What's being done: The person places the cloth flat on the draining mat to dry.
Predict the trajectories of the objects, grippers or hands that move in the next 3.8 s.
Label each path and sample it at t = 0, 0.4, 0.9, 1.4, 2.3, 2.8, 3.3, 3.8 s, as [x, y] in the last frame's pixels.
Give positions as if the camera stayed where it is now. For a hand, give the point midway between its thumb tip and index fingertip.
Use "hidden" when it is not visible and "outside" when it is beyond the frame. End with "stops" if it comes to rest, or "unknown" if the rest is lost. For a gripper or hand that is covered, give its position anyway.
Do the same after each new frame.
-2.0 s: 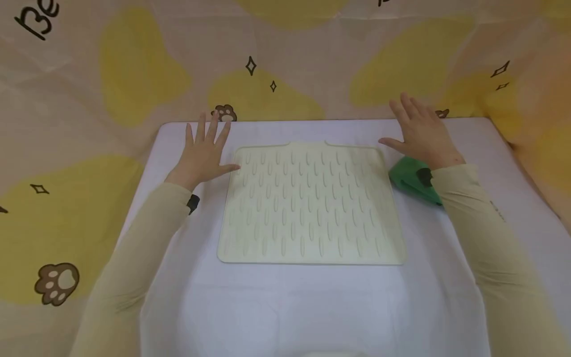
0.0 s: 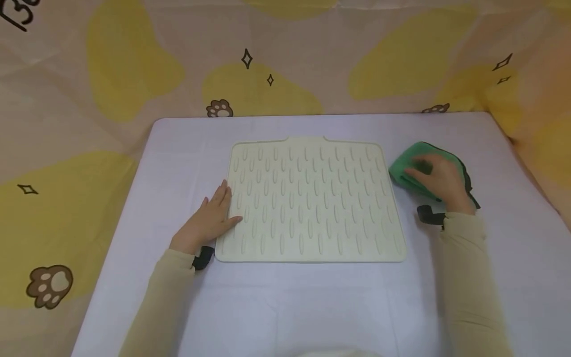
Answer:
green cloth with black trim: [428, 171] [429, 171] [428, 171] [429, 170] [417, 173] [412, 173] [407, 174] [403, 174]
right hand: [408, 166] [402, 171] [403, 175] [413, 167] [420, 157] [418, 155] [422, 152] [421, 150]

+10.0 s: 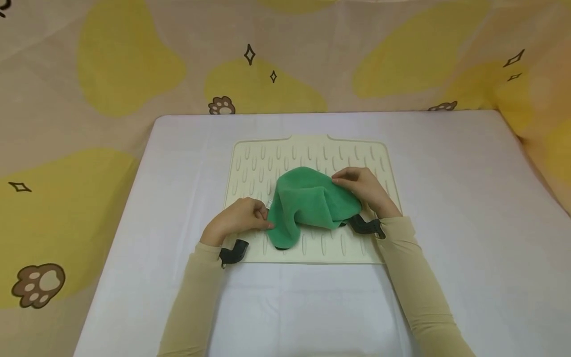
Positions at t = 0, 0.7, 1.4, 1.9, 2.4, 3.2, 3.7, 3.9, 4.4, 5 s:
left hand: [264, 226] [262, 218] [248, 190] [250, 190] [247, 202] [245, 197] [247, 191] [245, 198] [248, 198] [247, 188]
right hand: [330, 179] [329, 183] [340, 175] [345, 174] [350, 179] [353, 174] [361, 169] stops

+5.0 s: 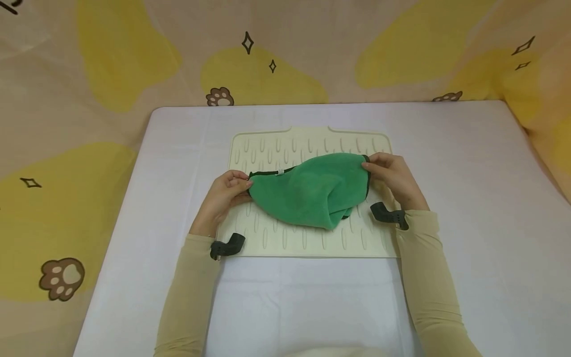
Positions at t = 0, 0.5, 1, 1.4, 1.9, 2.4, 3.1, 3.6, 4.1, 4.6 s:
green cloth with black trim: [311, 190] [312, 190] [309, 188] [302, 186] [302, 191] [303, 188] [307, 176] stops
left hand: [246, 181] [250, 190] [246, 185] [233, 175] [236, 176] [243, 174] [251, 158] [250, 179] [243, 174] [245, 182]
right hand: [360, 164] [362, 163] [362, 163] [360, 165] [360, 166] [363, 161] [365, 158] [361, 184] [367, 179] [369, 178]

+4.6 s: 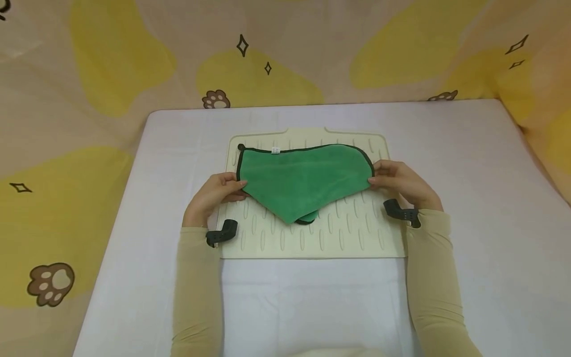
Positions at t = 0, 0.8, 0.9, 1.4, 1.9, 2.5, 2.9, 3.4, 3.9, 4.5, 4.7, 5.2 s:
left hand: [243, 185] [240, 182] [238, 180] [236, 173] [245, 193] [235, 180] [239, 183] [246, 200] [240, 187] [238, 188] [240, 191] [244, 194]
right hand: [366, 180] [370, 178] [370, 176] [371, 169] [368, 184] [373, 173] [369, 174] [364, 191] [372, 175] [369, 183] [368, 191] [374, 185]

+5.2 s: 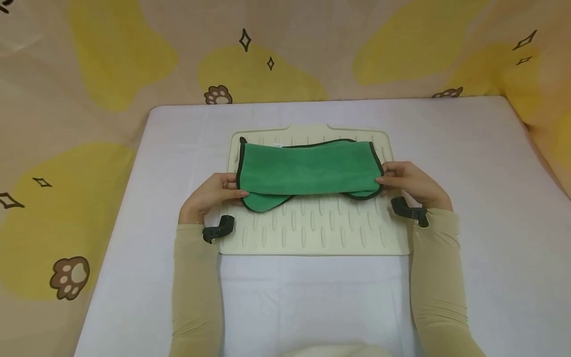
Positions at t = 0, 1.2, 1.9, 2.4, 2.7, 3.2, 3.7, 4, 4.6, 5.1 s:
green cloth with black trim: [309, 172] [310, 187] [311, 193] [311, 195] [310, 196] [311, 195] [311, 191] stops
left hand: [245, 190] [231, 213] [231, 221] [239, 195] [240, 171] [246, 157] [242, 150] [242, 145] [242, 161] [244, 215]
right hand: [377, 183] [382, 211] [386, 221] [376, 196] [371, 169] [359, 150] [360, 145] [360, 143] [365, 165] [376, 211]

